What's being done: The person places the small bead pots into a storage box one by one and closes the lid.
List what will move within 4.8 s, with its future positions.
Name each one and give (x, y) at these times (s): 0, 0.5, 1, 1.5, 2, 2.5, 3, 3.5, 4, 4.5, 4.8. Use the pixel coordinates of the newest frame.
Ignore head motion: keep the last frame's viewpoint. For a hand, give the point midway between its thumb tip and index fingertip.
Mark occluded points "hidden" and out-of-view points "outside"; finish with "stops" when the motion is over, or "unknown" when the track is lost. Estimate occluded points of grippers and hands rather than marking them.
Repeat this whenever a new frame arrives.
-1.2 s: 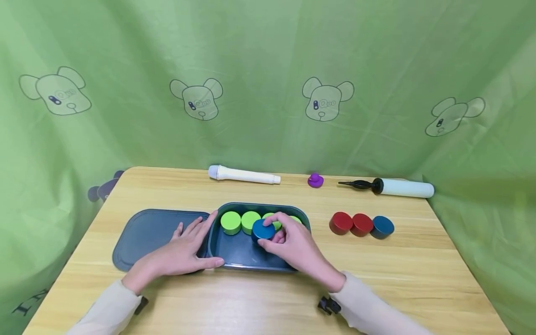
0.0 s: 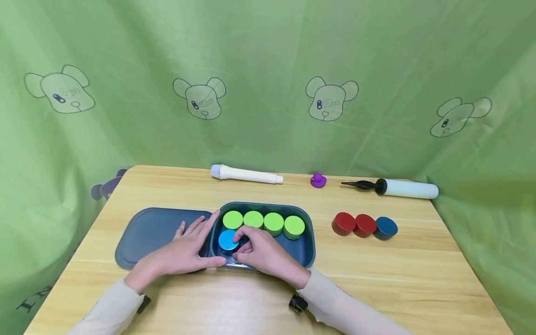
blue bead pot: (385, 228) (385, 228) (385, 228) (385, 228) (386, 228) (387, 227) (388, 227) (391, 225) (392, 218) (361, 217) (335, 220)
right hand: (248, 248) (253, 244) (281, 234) (326, 223) (369, 221) (395, 225) (394, 227) (400, 225) (402, 214) (371, 216) (346, 222)

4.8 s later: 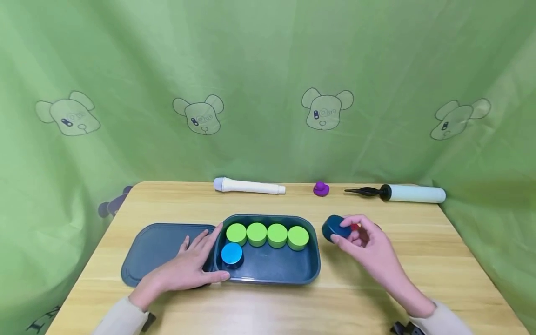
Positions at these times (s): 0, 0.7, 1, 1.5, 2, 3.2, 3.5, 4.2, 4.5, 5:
blue bead pot: (336, 228) (275, 246) (264, 253) (255, 255) stops
right hand: (348, 230) (287, 249) (275, 254) (269, 260) (269, 258) (328, 238) (353, 234) (383, 224) (381, 228) (382, 229)

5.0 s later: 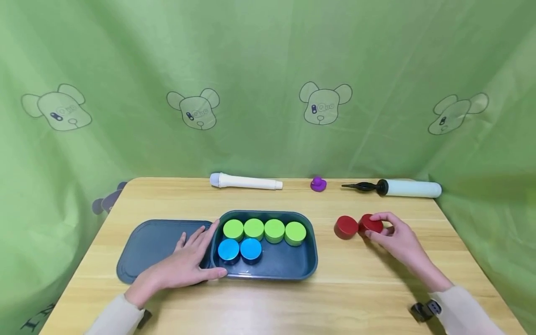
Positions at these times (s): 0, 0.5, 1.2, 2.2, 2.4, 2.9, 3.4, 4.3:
red bead pot: (370, 225) (371, 220) (322, 235) (275, 251) stops
right hand: (379, 224) (382, 218) (335, 237) (287, 253) (287, 254) (289, 253) (306, 244) (356, 224)

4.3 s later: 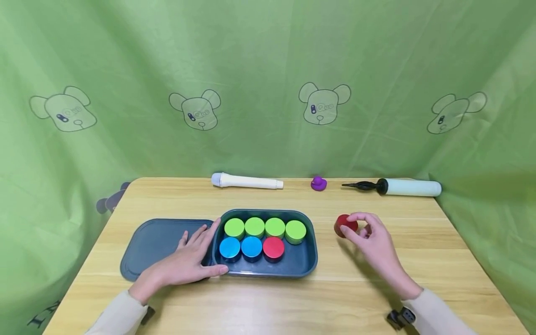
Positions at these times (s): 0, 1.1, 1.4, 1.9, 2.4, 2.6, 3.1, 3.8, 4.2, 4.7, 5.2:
red bead pot: (345, 225) (346, 225) (342, 224) (329, 226) (310, 236) (302, 242) (300, 247) (295, 250) stops
right hand: (355, 223) (357, 226) (355, 224) (344, 226) (323, 237) (315, 242) (310, 248) (307, 253) (312, 252) (317, 241) (316, 240)

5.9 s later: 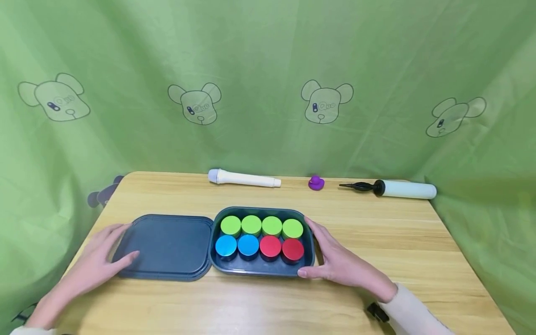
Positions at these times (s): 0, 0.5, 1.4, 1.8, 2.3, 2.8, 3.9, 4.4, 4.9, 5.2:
dark blue storage box lid: (163, 247) (163, 246) (155, 240) (153, 229) (151, 223) (151, 214) (212, 215) (235, 217) (249, 220) (256, 220)
left hand: (152, 236) (145, 236) (131, 233) (126, 224) (120, 221) (118, 215) (182, 207) (204, 206) (215, 207) (219, 210)
right hand: (314, 240) (314, 240) (315, 240) (314, 241) (315, 241) (318, 240) (320, 224) (307, 211) (311, 213) (318, 214)

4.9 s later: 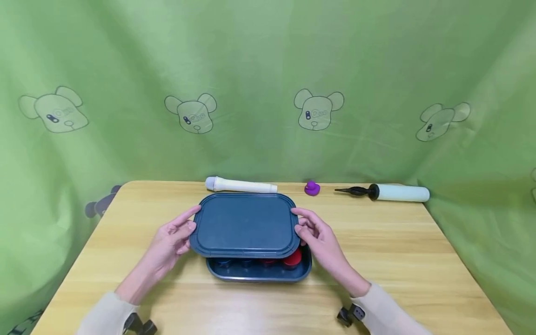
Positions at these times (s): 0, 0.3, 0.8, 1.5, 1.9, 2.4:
dark blue storage box lid: (245, 225) (252, 225) (258, 216) (258, 234) (258, 242) (258, 245)
left hand: (212, 214) (216, 216) (220, 221) (221, 220) (230, 234) (232, 235)
right hand: (306, 217) (313, 218) (323, 221) (326, 227) (312, 232) (312, 234)

